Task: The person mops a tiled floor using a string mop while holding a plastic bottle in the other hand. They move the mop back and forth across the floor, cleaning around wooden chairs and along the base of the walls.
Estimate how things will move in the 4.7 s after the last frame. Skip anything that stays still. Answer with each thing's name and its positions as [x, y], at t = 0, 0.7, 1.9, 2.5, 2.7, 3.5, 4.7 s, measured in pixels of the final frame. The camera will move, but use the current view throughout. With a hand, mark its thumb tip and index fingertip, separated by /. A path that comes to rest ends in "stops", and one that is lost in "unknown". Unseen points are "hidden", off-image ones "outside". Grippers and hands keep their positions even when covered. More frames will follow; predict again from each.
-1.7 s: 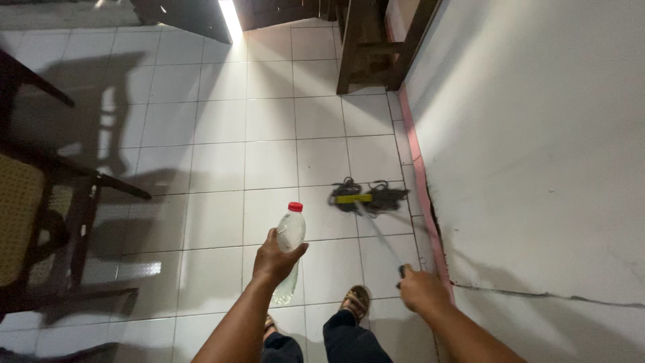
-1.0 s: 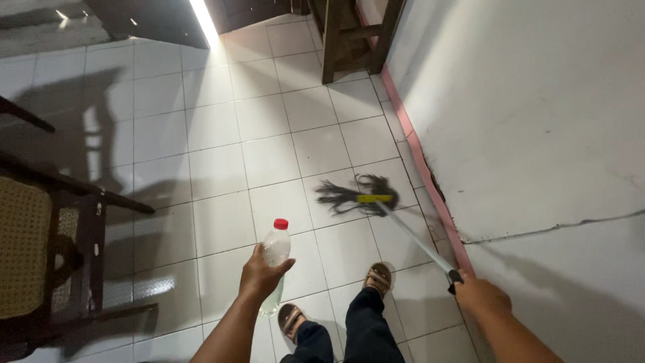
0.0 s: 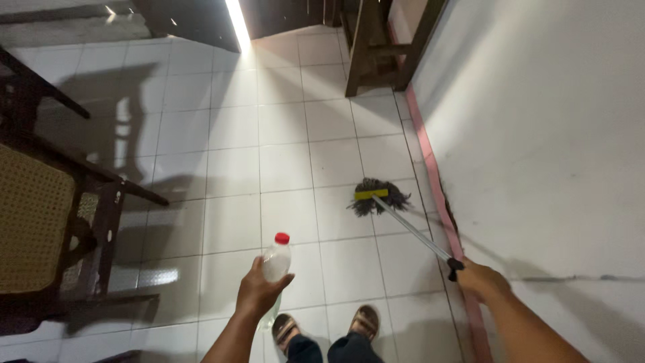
string mop with yellow head and metal handle: [405, 225] [332, 239] [255, 262] [353, 241] [350, 227] [246, 231] [209, 223]
clear plastic bottle with red cap: [275, 272] [306, 277] [217, 309] [185, 291] [186, 286] [183, 269] [118, 274]
left hand: [293, 276]/[267, 260] [325, 277]/[293, 263] [236, 311]/[215, 296] [201, 293]/[181, 281] [202, 285]/[179, 273] [198, 264]/[176, 260] [132, 269]/[109, 265]
right hand: [457, 265]/[461, 265] [393, 275]/[383, 261] [312, 311]/[313, 295] [394, 294]/[395, 292] [375, 266]/[381, 266] [318, 247]/[320, 247] [276, 242]/[275, 233]

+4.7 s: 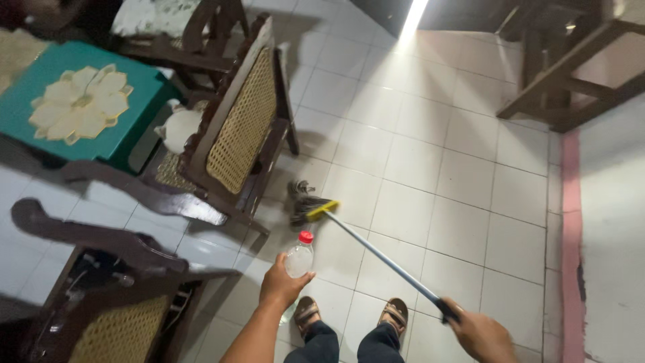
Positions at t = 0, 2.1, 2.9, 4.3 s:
string mop with yellow head and metal handle: [373, 249] hidden [455, 231] [369, 236]
clear plastic bottle with red cap: [296, 270] [378, 278] [362, 296] [259, 297]
left hand: [313, 275]/[287, 254] [399, 286]/[373, 265] [384, 300]/[355, 282] [278, 305]/[261, 281]

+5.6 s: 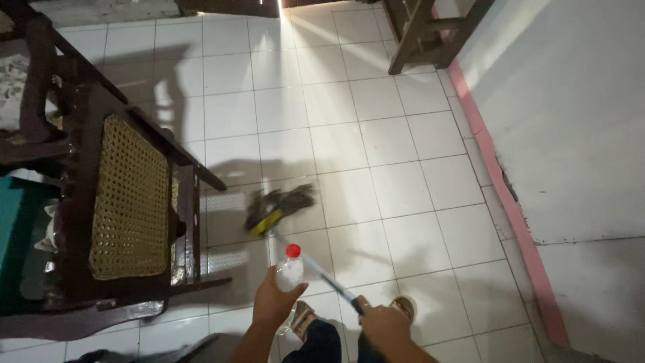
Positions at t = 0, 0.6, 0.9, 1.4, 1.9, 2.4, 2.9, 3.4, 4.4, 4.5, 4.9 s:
string mop with yellow head and metal handle: [307, 261] [458, 253] [486, 248] [380, 225] [485, 189] [435, 162] [390, 184] [501, 201] [407, 221] [428, 228] [482, 232]
clear plastic bottle with red cap: [288, 281] [321, 276] [358, 269] [371, 258] [369, 262] [366, 273] [377, 249] [393, 219] [329, 252] [333, 253] [357, 243]
left hand: [306, 285]/[280, 268] [341, 278]/[315, 261] [377, 275]/[348, 257] [392, 257]/[358, 247] [390, 260]/[359, 254] [386, 267]/[354, 263] [397, 243]/[364, 240] [412, 221]/[383, 214] [348, 256]/[323, 240] [352, 255]/[327, 241] [376, 248]/[350, 236]
right hand: [362, 321]/[364, 301] [502, 324]/[508, 309] [501, 303]/[508, 294] [437, 271]/[436, 260] [531, 238]/[533, 230] [454, 200]/[461, 199] [456, 217]/[451, 208] [522, 248]/[523, 251] [475, 284]/[476, 275] [495, 291]/[495, 281] [498, 283]/[501, 285]

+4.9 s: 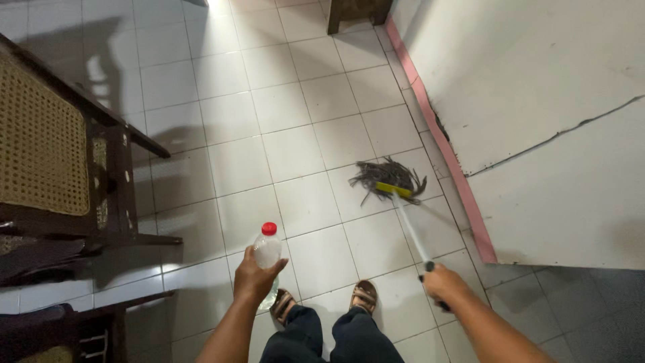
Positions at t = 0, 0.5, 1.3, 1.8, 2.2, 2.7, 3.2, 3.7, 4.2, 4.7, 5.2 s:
string mop with yellow head and metal handle: [408, 225] [312, 233] [429, 212] [313, 266] [378, 228] [375, 241] [233, 267] [227, 224] [270, 192] [259, 177] [220, 171]
clear plastic bottle with red cap: [267, 260] [288, 265] [283, 292] [285, 291] [270, 297] [217, 329] [191, 332] [196, 300] [170, 216] [191, 225] [230, 232]
left hand: [286, 263]/[260, 253] [310, 265]/[280, 256] [306, 287]/[273, 285] [309, 285]/[276, 283] [293, 292]/[261, 290] [238, 322]/[209, 318] [211, 322]/[184, 322] [207, 278]/[183, 288] [160, 187]/[163, 211] [185, 203]/[177, 227] [235, 214]/[215, 236]
right hand: [426, 276]/[431, 277] [361, 268]/[365, 255] [450, 252]/[458, 246] [376, 299]/[374, 281] [453, 262]/[451, 255] [397, 273]/[406, 270] [292, 295]/[299, 277] [290, 226]/[294, 220] [337, 182]/[336, 174] [332, 163]/[330, 154] [280, 168]/[277, 161]

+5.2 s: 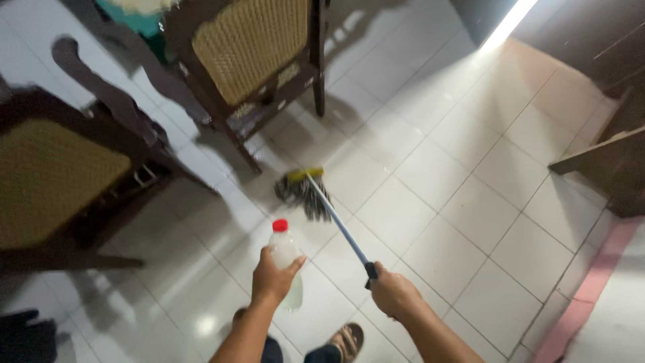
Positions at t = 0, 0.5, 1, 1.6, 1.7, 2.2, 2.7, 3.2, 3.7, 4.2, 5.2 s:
string mop with yellow head and metal handle: [336, 217] [331, 181] [346, 170] [350, 172] [351, 169] [328, 150] [350, 157] [340, 154] [319, 142] [350, 144] [312, 138]
clear plastic bottle with red cap: [286, 262] [289, 235] [295, 205] [298, 190] [298, 187] [308, 172] [306, 180] stops
left hand: [304, 258]/[275, 248] [303, 233]/[282, 225] [307, 207]/[291, 194] [310, 190]/[301, 181] [310, 188]/[301, 179] [319, 174]/[306, 165] [317, 181]/[304, 170] stops
right hand: [375, 277]/[378, 263] [356, 222]/[363, 209] [384, 208]/[384, 201] [404, 224]/[405, 205] [408, 220]/[409, 206] [365, 194]/[367, 181] [405, 205]/[406, 196] [403, 202]/[402, 194] [353, 182]/[356, 174] [420, 198]/[426, 196] [337, 180]/[339, 176]

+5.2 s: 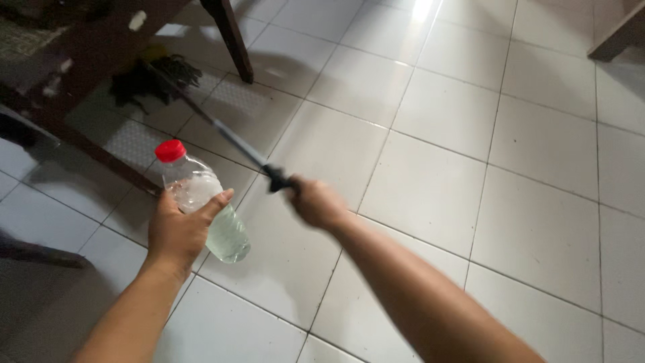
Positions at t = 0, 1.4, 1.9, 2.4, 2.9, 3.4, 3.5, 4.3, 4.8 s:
string mop with yellow head and metal handle: [214, 122] [254, 138] [212, 162] [220, 120] [137, 146] [263, 104] [273, 97] [273, 115] [226, 149]
clear plastic bottle with red cap: [203, 202] [214, 192] [197, 190] [199, 190] [188, 189] [190, 191] [190, 191] [200, 190] [209, 198]
left hand: [229, 193]/[202, 181] [240, 187]/[205, 175] [224, 183]/[186, 173] [224, 181]/[190, 171] [217, 182]/[178, 170] [218, 186]/[184, 173] [218, 187]/[183, 174] [227, 186]/[191, 173] [234, 193]/[196, 180]
right hand: [289, 188]/[293, 182] [376, 187]/[384, 178] [291, 199]/[297, 189] [311, 167]/[324, 164] [271, 186]/[283, 179] [344, 167]/[361, 170] [339, 172]/[357, 174] [381, 174]/[400, 176] [351, 189]/[369, 185]

